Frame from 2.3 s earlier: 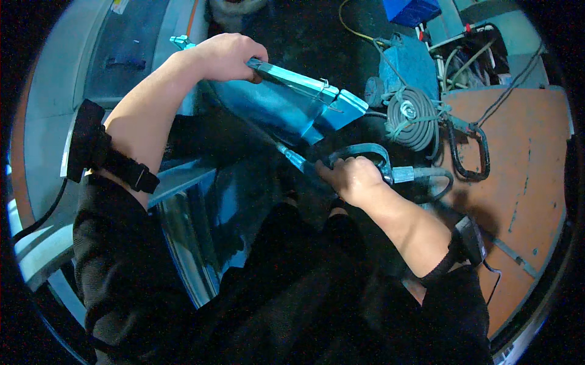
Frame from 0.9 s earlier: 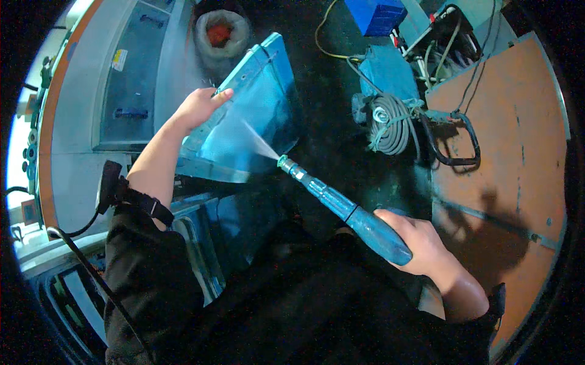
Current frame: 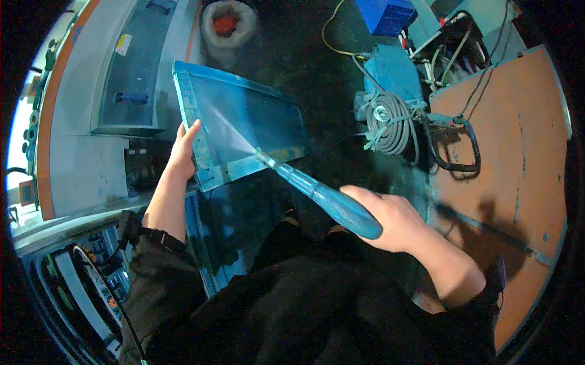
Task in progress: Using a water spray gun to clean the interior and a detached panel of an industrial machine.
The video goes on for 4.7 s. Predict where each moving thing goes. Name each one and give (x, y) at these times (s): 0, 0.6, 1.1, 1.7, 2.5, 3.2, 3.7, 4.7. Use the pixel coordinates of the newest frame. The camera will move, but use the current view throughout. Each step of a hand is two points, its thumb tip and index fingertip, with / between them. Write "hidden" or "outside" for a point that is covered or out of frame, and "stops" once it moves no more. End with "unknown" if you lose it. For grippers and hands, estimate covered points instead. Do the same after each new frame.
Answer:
blue framed machine panel: (242, 126) (246, 120) (253, 114) (242, 84) (288, 55) (301, 56) (311, 94) (247, 119)
blue water spray gun: (340, 206) (336, 175) (371, 218) (423, 290) (444, 242) (412, 211) (394, 199) (359, 168)
dark water hose: hidden hidden hidden (405, 231) (409, 238) (408, 224) (504, 240) hidden
left hand: (198, 122)/(197, 119) (222, 127)/(213, 111) (246, 128)/(223, 106) (287, 90)/(242, 90) (333, 64)/(282, 61) (334, 63)/(289, 58) (314, 77)/(287, 73) (211, 143)/(198, 135)
right hand: (357, 225)/(346, 189) (354, 192)/(348, 167) (395, 236)/(384, 203) (448, 300)/(439, 282) (466, 252)/(460, 232) (430, 215)/(422, 203) (409, 201)/(399, 189) (374, 181)/(371, 167)

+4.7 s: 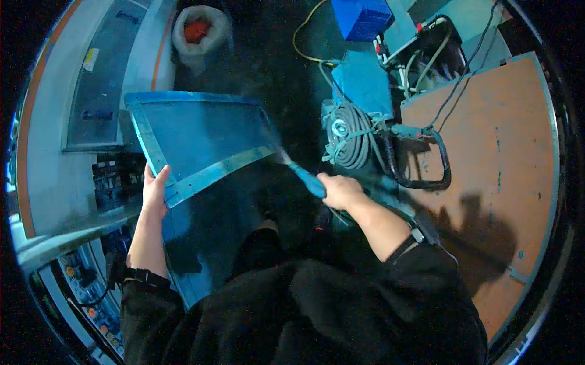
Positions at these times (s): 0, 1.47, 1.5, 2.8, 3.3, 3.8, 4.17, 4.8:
blue framed machine panel: (201, 140) (189, 136) (188, 136) (189, 120) (188, 114) (186, 105) (190, 102) (209, 92)
blue water spray gun: (312, 183) (268, 152) (262, 154) (213, 148) (200, 161) (201, 151) (217, 140) (250, 113)
left hand: (168, 166)/(157, 157) (157, 171)/(147, 157) (157, 171)/(148, 157) (177, 149)/(165, 132) (184, 142)/(168, 127) (192, 134)/(174, 118) (200, 130)/(179, 114) (213, 124)/(189, 107)
right hand: (327, 196)/(325, 182) (283, 164)/(281, 153) (279, 165)/(276, 153) (247, 156)/(226, 126) (226, 169)/(210, 146) (229, 161)/(216, 137) (239, 152)/(229, 129) (268, 123)/(260, 105)

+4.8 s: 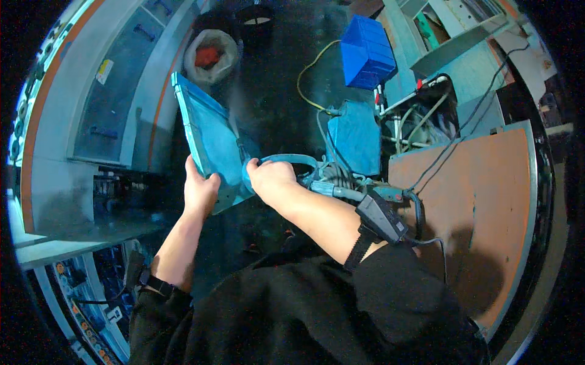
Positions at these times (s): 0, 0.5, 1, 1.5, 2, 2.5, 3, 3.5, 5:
blue framed machine panel: (215, 141) (214, 142) (213, 144) (212, 145) (205, 135) (180, 115) (153, 109) stops
blue water spray gun: (249, 167) (251, 165) (255, 162) (259, 159) (251, 151) (269, 160) (220, 173) (255, 162) (213, 311)
left hand: (214, 174)/(195, 152) (207, 177)/(188, 154) (200, 179)/(181, 158) (191, 182)/(176, 163) (178, 162)/(169, 147) (144, 136)/(138, 120) (117, 132)/(114, 116) (132, 134)/(134, 120) (293, 351)/(286, 350)
right hand: (263, 179)/(258, 161) (263, 171)/(260, 156) (263, 165)/(261, 154) (269, 161)/(268, 152) (266, 164)/(261, 145) (278, 170)/(279, 160) (237, 184)/(230, 164) (266, 172)/(268, 162) (235, 311)/(210, 308)

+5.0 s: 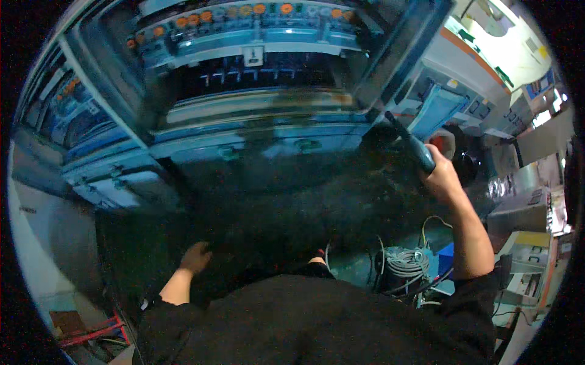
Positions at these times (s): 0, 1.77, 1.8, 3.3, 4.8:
blue water spray gun: (418, 151) (361, 114) (357, 113) (160, 97) (208, 68)
dark water hose: (430, 285) (291, 317) (282, 319) (169, 290) (188, 192)
left hand: (210, 253)/(207, 243) (243, 321)/(238, 315) (236, 321)/(231, 317) (139, 292)/(133, 280) (154, 208)/(157, 192)
right hand: (423, 170)/(425, 149) (354, 127)/(356, 122) (351, 127)/(352, 122) (155, 103)/(167, 96) (218, 73)/(225, 69)

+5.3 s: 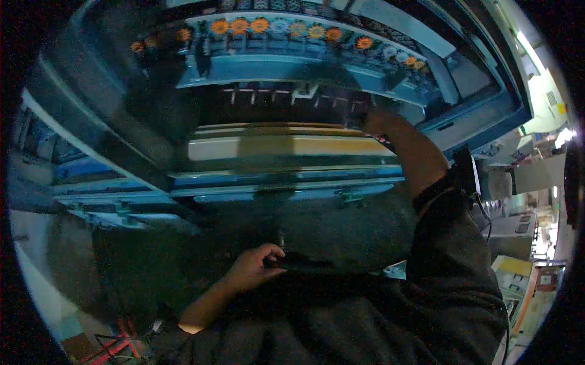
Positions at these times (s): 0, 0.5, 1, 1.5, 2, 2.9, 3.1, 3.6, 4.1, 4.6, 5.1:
blue water spray gun: (360, 119) (406, 134) (413, 143) (410, 141) (403, 138) (362, 125) (342, 120) (326, 113) (318, 106) (286, 86) (368, 125)
dark water hose: (329, 268) (368, 274) (373, 282) (371, 278) (370, 271) (354, 252) (345, 245) (336, 240) (321, 240) (269, 262) (286, 270)
left hand: (283, 272)/(281, 254) (315, 275)/(316, 257) (324, 287)/(326, 270) (320, 283)/(324, 266) (320, 277)/(323, 260) (307, 259)/(304, 239) (300, 255)/(292, 232) (295, 250)/(284, 227) (279, 252)/(270, 228) (216, 268)/(210, 243) (228, 262)/(227, 240)
right hand: (367, 132)/(372, 133) (411, 145)/(415, 147) (418, 153)/(422, 156) (416, 150)/(422, 151) (413, 148)/(415, 147) (369, 134)/(368, 122) (348, 129)/(343, 117) (334, 122)/(337, 109) (324, 118)/(332, 118) (292, 102)/(301, 102) (358, 132)/(364, 127)

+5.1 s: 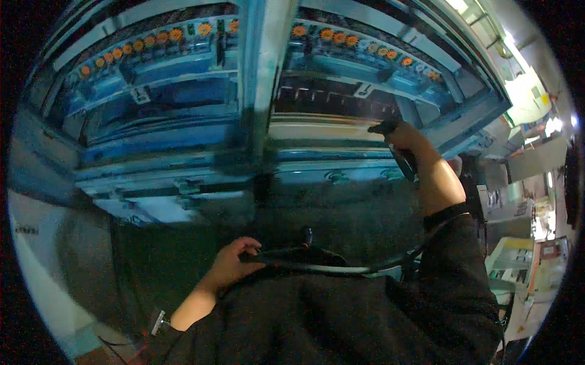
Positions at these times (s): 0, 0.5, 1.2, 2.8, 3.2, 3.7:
blue water spray gun: (387, 130) (347, 134) (294, 120) (431, 139) (318, 149) (391, 153)
dark water hose: (320, 268) (302, 276) (315, 268) (424, 246) (387, 256) (409, 275)
left hand: (261, 268)/(258, 246) (233, 263)/(233, 242) (263, 267)/(264, 247) (258, 263)/(253, 258) (263, 289)/(256, 282) (246, 331)/(241, 331)
right hand: (379, 136)/(382, 131) (346, 148)/(342, 141) (308, 130)/(308, 120) (430, 152)/(432, 142) (337, 165)/(333, 146) (400, 166)/(398, 145)

